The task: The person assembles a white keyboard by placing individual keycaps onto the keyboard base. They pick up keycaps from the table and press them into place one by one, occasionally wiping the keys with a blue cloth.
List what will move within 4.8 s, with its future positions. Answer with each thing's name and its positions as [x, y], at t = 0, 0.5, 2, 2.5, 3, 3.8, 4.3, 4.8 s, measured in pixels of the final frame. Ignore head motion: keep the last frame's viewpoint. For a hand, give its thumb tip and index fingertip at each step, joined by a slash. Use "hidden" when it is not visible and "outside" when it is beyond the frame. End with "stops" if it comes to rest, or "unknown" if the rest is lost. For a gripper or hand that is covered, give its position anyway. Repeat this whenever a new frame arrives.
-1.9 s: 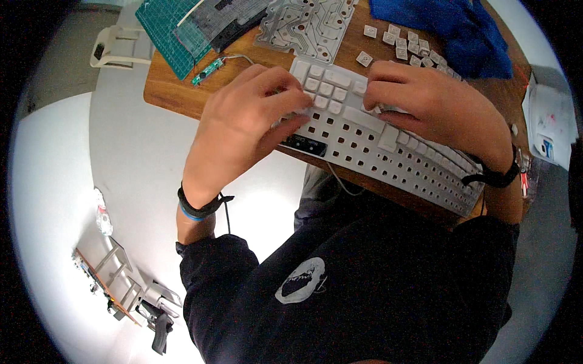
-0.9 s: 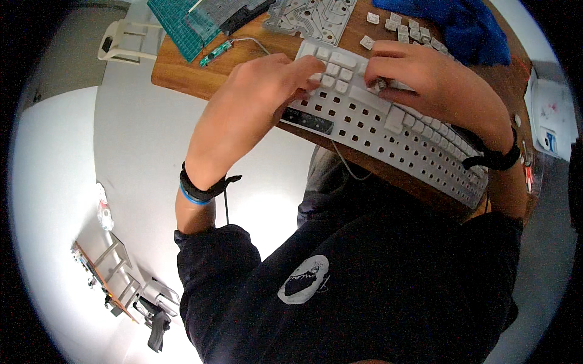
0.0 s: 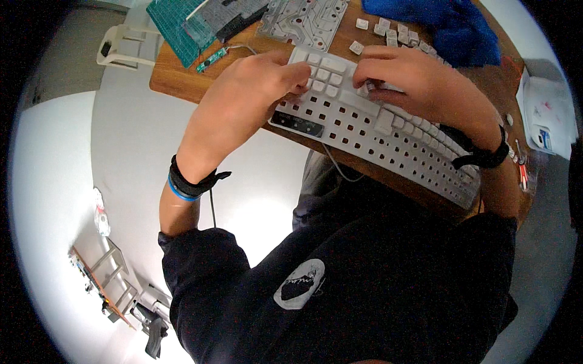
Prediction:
white keycap: [363, 90] [407, 54] [306, 92] [299, 94] hidden hidden hidden hidden
white keycap: hidden hidden hidden hidden hidden [377, 26] [368, 16] hidden
white keycap: hidden hidden hidden hidden hidden [388, 24] [389, 2] outside
left hand: [286, 88]/[298, 79] [336, 73]/[345, 53] [293, 98]/[295, 86] [294, 97]/[291, 91] [294, 95]/[291, 89] [374, 18]/[380, 16] [365, 12]/[374, 10] [365, 19]/[370, 13]
right hand: [372, 97]/[364, 82] [407, 66]/[403, 48] [324, 100]/[321, 85] [314, 98]/[317, 91] [316, 97]/[315, 92] [397, 25]/[392, 19] [391, 5]/outside [393, 2]/outside

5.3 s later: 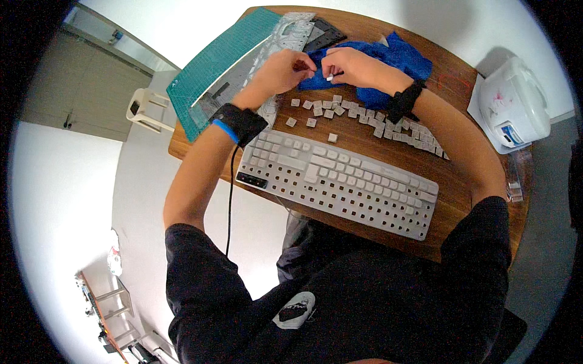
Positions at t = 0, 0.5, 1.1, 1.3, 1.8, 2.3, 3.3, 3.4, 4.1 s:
white keycap: hidden hidden hidden hidden hidden hidden [269, 159] [269, 161] [253, 153]
white keycap: [330, 78] [340, 76] [333, 68] [337, 72] [331, 78] [335, 72] [313, 162] stops
left hand: [307, 77]/[313, 73] [312, 76]/[314, 73] [310, 75]/[313, 72] [309, 83]/[311, 81] [307, 83]/[314, 74] [316, 80]/[317, 77] [266, 164]/[270, 154] [266, 165]/[269, 155] [255, 161]/[255, 148]
right hand: [333, 82]/[330, 75] [342, 81]/[336, 78] [333, 79]/[332, 72] [337, 83]/[334, 76] [333, 84]/[329, 75] [336, 75]/[333, 65] [319, 166]/[309, 157] stops

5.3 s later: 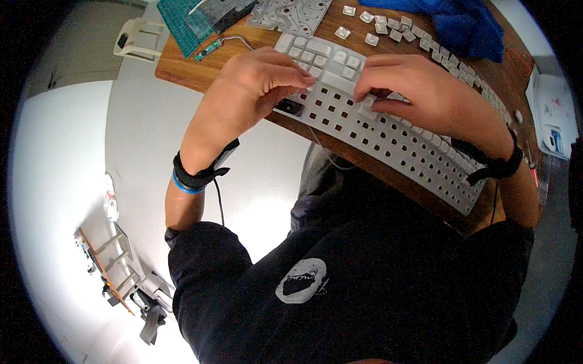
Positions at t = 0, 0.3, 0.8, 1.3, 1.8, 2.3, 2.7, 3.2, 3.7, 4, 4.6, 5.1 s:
white keycap: [369, 101] [368, 101] [369, 101] [367, 102] [355, 96] [324, 86] [324, 90] [333, 87] [330, 90] [329, 90] [323, 88] [319, 85]
left hand: [288, 91]/[311, 80] [275, 91]/[309, 80] [290, 95]/[311, 80] [287, 94]/[310, 78] [294, 86]/[304, 79] [299, 84]/[303, 77] [298, 90]/[303, 82] [303, 92]/[307, 83] [303, 91]/[308, 82] [303, 92]/[307, 84] stops
right hand: [375, 109]/[365, 94] [374, 107]/[362, 94] [374, 107]/[364, 95] [375, 110]/[363, 94] [362, 104]/[351, 91] [335, 90]/[328, 80] [333, 92]/[331, 80] [343, 97]/[343, 81] [337, 99]/[335, 81] [342, 99]/[333, 84] [348, 97]/[340, 86] [348, 97]/[337, 86]

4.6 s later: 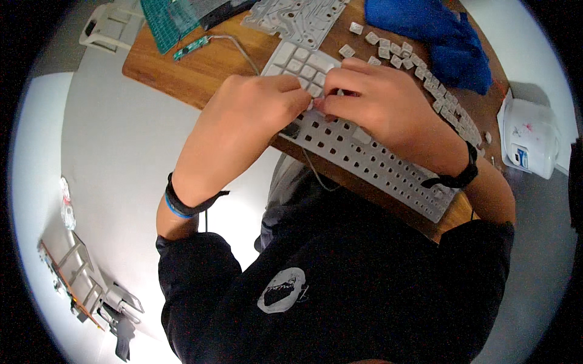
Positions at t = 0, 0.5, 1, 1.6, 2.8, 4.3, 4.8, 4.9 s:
white keycap: [314, 106] [308, 102] [328, 101] [326, 103] [312, 104] stops
left hand: [289, 114]/[299, 102] [291, 112]/[297, 101] [301, 101]/[308, 86] [294, 104]/[305, 91] [294, 102]/[300, 89] [294, 94]/[300, 83] stops
right hand: [339, 118]/[332, 106] [337, 116]/[327, 104] [335, 111]/[326, 94] [333, 113]/[323, 97] [332, 115]/[325, 106] [324, 111]/[321, 97] [318, 106]/[316, 94] [317, 106]/[315, 94]

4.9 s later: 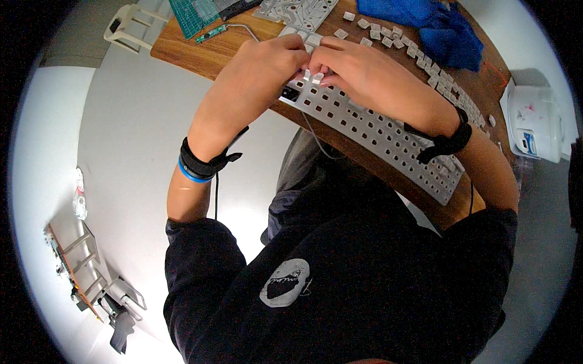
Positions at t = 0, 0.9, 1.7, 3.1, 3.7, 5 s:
white keycap: hidden hidden hidden [410, 26] hidden [474, 61]
left hand: [300, 71]/[305, 64] [295, 73]/[310, 65] [291, 77]/[302, 71] [385, 32]/[386, 25] [386, 30]/[384, 23] [440, 43]/[437, 38]
right hand: [321, 81]/[319, 71] [335, 83]/[327, 74] [342, 94]/[329, 85] [413, 30]/[417, 21] [449, 40]/[448, 33] [471, 66]/[480, 59]

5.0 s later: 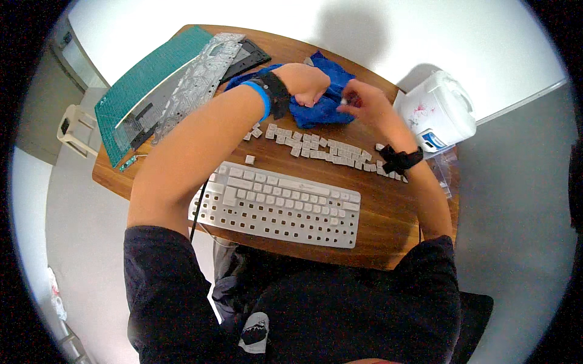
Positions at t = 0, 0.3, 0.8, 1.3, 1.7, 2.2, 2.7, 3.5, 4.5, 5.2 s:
white keycap: hidden hidden hidden [307, 106] [317, 102] [318, 109] [317, 107] [293, 107] [196, 179] [194, 178]
white keycap: [344, 102] [347, 105] [335, 108] [349, 106] hidden hidden hidden hidden [214, 195] [211, 194]
left hand: [308, 103]/[304, 100] [307, 103]/[305, 99] [303, 104]/[306, 100] [301, 113]/[306, 102] [312, 109]/[314, 98] [312, 110]/[318, 105] [317, 107]/[320, 105] [289, 109]/[293, 106] [195, 185]/[194, 173] [194, 185]/[196, 166]
right hand: [342, 109]/[349, 96] [342, 113]/[351, 105] [334, 113]/[343, 106] [344, 109]/[348, 101] [341, 124]/[341, 111] [337, 124]/[342, 116] [338, 126]/[340, 117] [350, 125]/[344, 108] [222, 201]/[212, 190] [220, 199]/[210, 189]

